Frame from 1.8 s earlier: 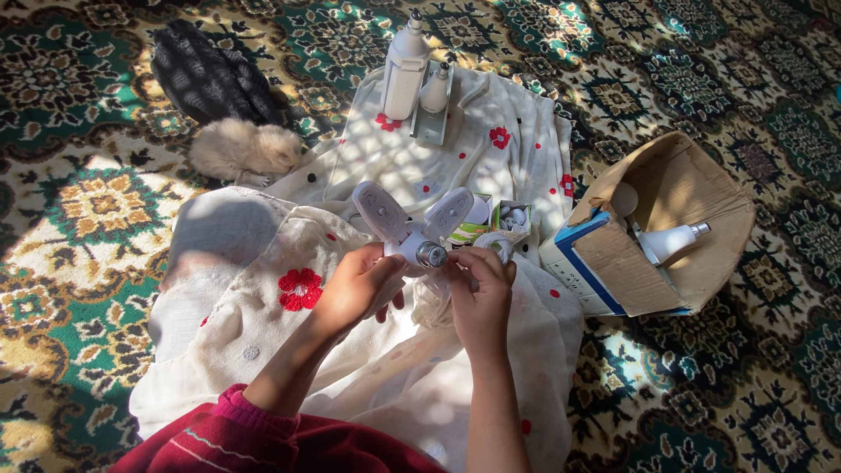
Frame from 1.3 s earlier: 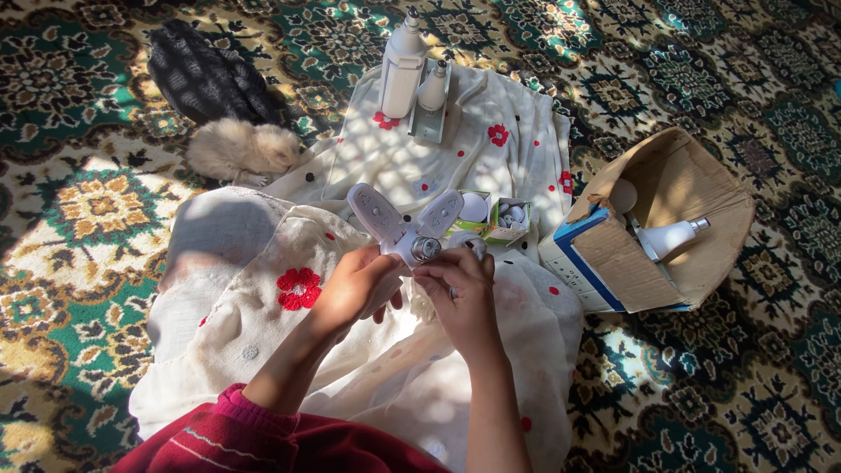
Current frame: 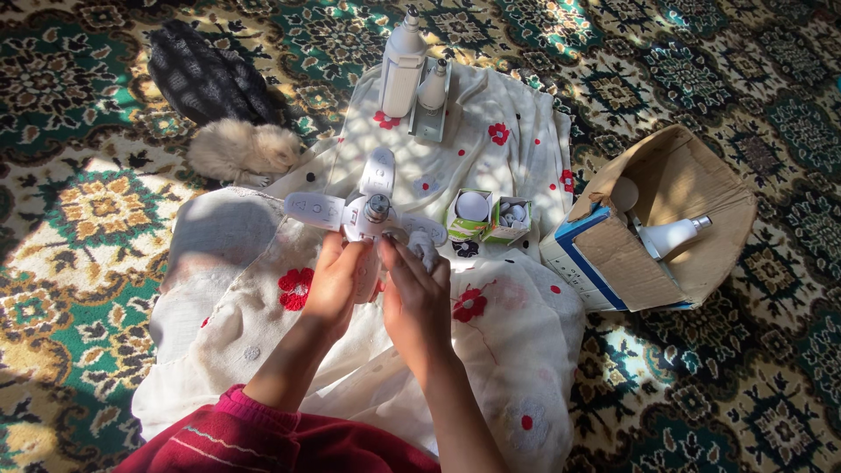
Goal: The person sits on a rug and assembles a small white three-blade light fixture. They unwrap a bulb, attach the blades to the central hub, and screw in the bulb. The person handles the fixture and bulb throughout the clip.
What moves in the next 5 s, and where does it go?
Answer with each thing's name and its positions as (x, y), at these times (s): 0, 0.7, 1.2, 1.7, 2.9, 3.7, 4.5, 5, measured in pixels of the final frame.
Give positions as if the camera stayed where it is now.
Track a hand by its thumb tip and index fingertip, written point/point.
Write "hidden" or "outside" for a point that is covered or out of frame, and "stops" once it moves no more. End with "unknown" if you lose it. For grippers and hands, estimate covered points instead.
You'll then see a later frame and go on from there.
white folding-blade LED bulb: (371, 217) (373, 217) (409, 241) (403, 243) (409, 247) (401, 240) (402, 240) (391, 234)
thin off-white wiping cloth: (423, 252) (420, 266) (424, 305) stops
left hand: (366, 241)/(368, 224) (369, 243)/(373, 230) (391, 261)/(403, 243) (390, 264)/(402, 254) (386, 265)/(398, 239) (380, 257)/(386, 229) (382, 257)/(391, 235) (377, 249)/(384, 241)
right hand: (394, 277)/(388, 238) (404, 277)/(400, 263) (449, 259)/(439, 247) (443, 260)/(433, 250) (441, 271)/(442, 264) (448, 260)/(436, 251) (463, 259)/(436, 248) (460, 258)/(439, 245)

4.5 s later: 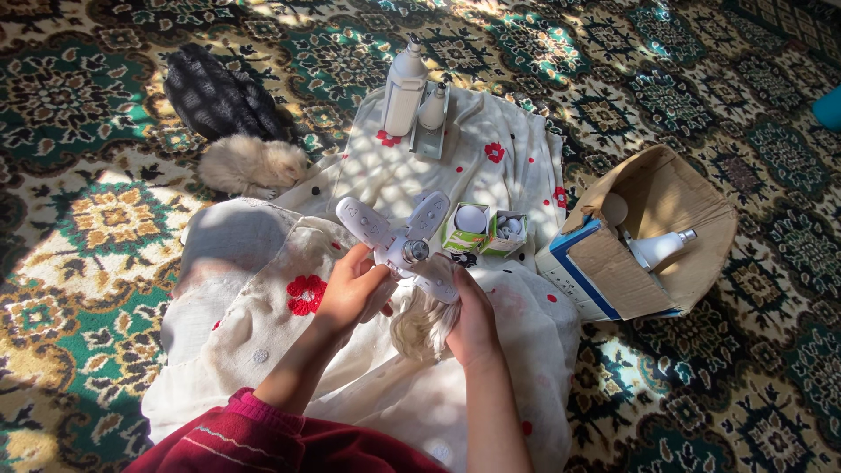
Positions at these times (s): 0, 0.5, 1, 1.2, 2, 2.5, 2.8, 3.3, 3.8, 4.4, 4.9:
white folding-blade LED bulb: (406, 251) (395, 245) (396, 252) (393, 251) (398, 243) (387, 243) (387, 246) (397, 240) (373, 254) (381, 256) (386, 261)
thin off-white wiping cloth: (423, 321) (423, 317) (420, 317) (422, 317) (447, 311) (443, 271) (431, 304) (420, 302) (426, 313) (396, 305) (396, 305)
left hand: (387, 266)/(395, 246) (382, 259)/(388, 252) (384, 266)/(390, 256) (383, 265)/(388, 253) (393, 269)/(391, 251) (382, 265)/(385, 255) (375, 266)/(383, 257) (369, 261)/(385, 251) (368, 268)/(374, 255) (361, 269)/(372, 271) (365, 271)/(375, 273)
right hand: (464, 269)/(438, 259) (461, 268)/(440, 256) (440, 274)/(432, 257) (435, 277)/(431, 259) (465, 274)/(469, 259) (416, 291)/(415, 251) (468, 278)/(458, 260) (423, 281)/(408, 271) (437, 285)/(446, 270) (400, 294)/(400, 259) (400, 298)/(401, 264)

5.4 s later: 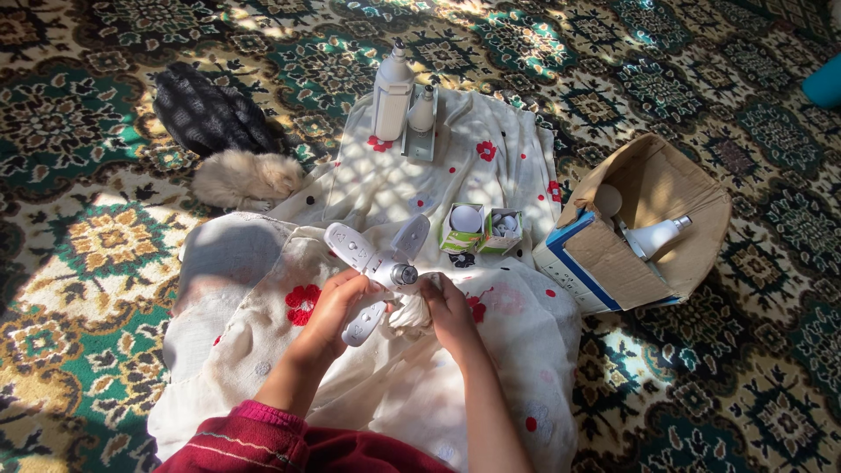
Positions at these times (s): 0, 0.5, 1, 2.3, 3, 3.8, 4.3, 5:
white folding-blade LED bulb: (390, 272) (399, 279) (397, 276) (400, 255) (376, 255) (381, 256) (392, 263) (382, 258)
thin off-white wiping cloth: (410, 310) (420, 318) (419, 316) (423, 300) (430, 281) (409, 282) (404, 297) (414, 326)
left hand: (371, 287)/(382, 283) (390, 290)/(396, 280) (386, 288)/(395, 278) (353, 268)/(376, 252) (370, 271)/(381, 266) (370, 272)/(383, 277) (379, 273)/(395, 282) (373, 271)/(389, 274)
right hand: (425, 280)/(416, 288) (423, 291)/(421, 285) (420, 287)/(420, 285) (440, 279)/(430, 276) (436, 282)/(441, 255) (414, 290)/(423, 259) (413, 283)/(421, 267) (444, 270)/(428, 280)

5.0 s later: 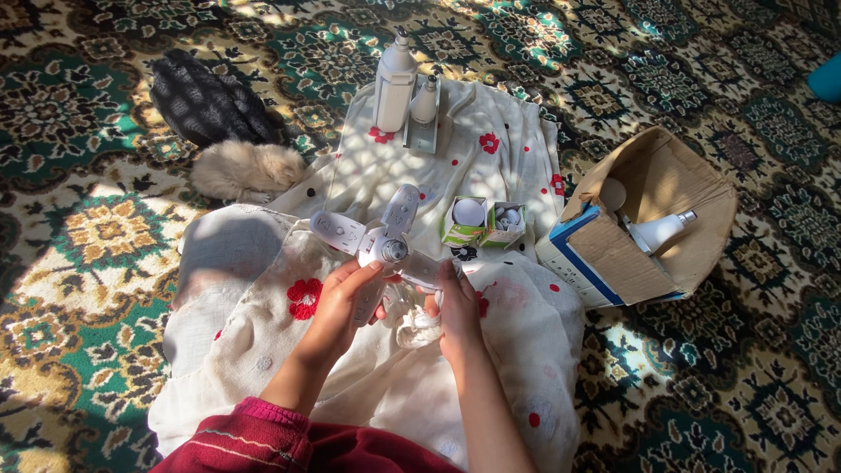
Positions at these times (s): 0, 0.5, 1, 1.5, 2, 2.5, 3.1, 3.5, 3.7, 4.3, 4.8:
white folding-blade LED bulb: (384, 250) (379, 244) (386, 245) (423, 277) (422, 272) (416, 277) (424, 266) (481, 261) (558, 268) (648, 205) hidden
left hand: (375, 263)/(391, 266) (369, 256)/(386, 254) (380, 257)/(391, 260) (410, 288)/(420, 299) (410, 280)/(403, 251) (404, 297)/(411, 243) (380, 248)/(421, 240) (456, 274)/(447, 245) (536, 294)/(529, 239) (601, 276)/(624, 233) (470, 234)/(463, 182)
right hand: (446, 262)/(430, 272) (439, 270)/(442, 249) (429, 273)/(430, 260) (478, 253)/(458, 245) (407, 283)/(427, 244) (411, 311)/(418, 251) (411, 278)/(436, 246) (463, 277)/(483, 247) (535, 266)/(562, 256) (636, 213)/(659, 195) (635, 193)/(647, 184)

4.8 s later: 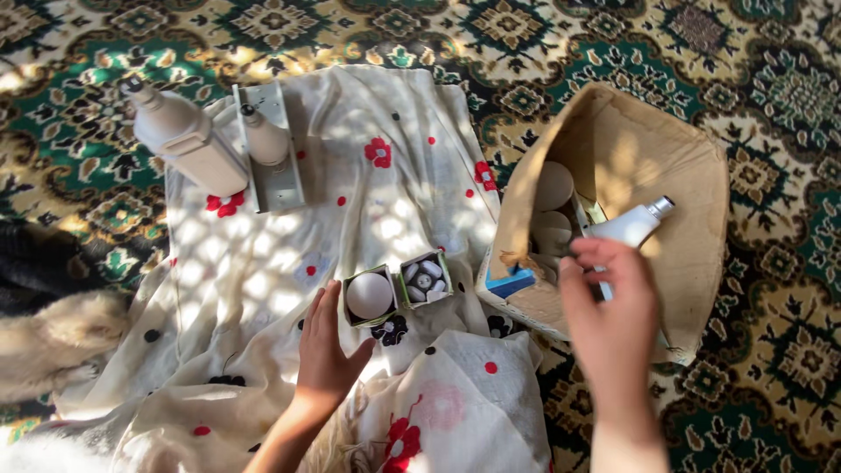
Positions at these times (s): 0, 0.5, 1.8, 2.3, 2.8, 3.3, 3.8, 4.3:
white folding-blade LED bulb: (369, 296) (371, 292) outside outside outside outside outside outside
left hand: (370, 343)/(336, 284) (377, 319)/(358, 276) outside outside outside outside outside outside
right hand: (560, 267)/(574, 246) (370, 311)/(383, 275) outside outside outside outside outside outside

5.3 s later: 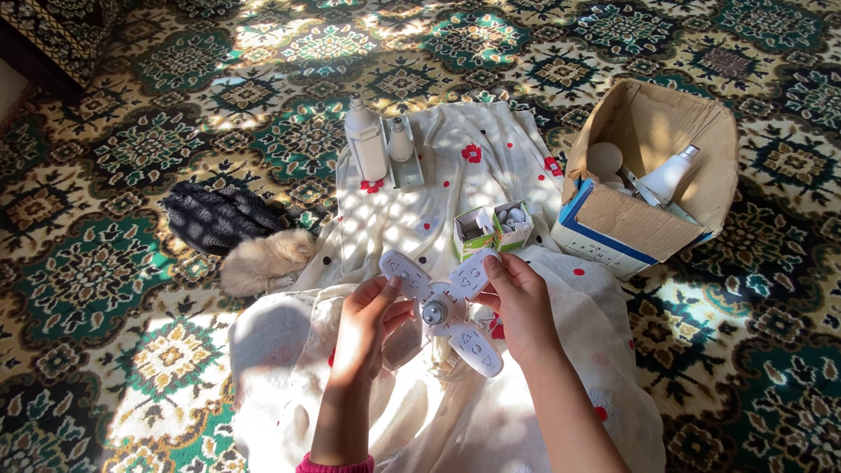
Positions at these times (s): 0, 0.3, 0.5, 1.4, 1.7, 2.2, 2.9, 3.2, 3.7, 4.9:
white folding-blade LED bulb: (440, 306) (442, 305) (416, 286) (411, 256) (419, 266) (408, 269) (405, 271) (388, 260) (400, 246) outside
thin off-white wiping cloth: (449, 361) (449, 361) (449, 361) (453, 250) (462, 269) (443, 280) (439, 271) (467, 300) (453, 286) outside
left hand: (394, 282)/(406, 282) (401, 293)/(415, 294) (389, 287)/(401, 295) (407, 286)/(395, 267) (408, 295)/(398, 274) (398, 297)/(391, 273) (394, 297)/(386, 277) (383, 290)/(373, 273) (390, 274)/(377, 256) outside
right hand: (490, 260)/(477, 264) (495, 259)/(480, 257) (488, 265)/(473, 256) (454, 285)/(449, 261) (470, 272)/(470, 255) (444, 293)/(443, 278) (437, 295)/(433, 286) (488, 268)/(490, 254) (467, 263)/(464, 239) outside

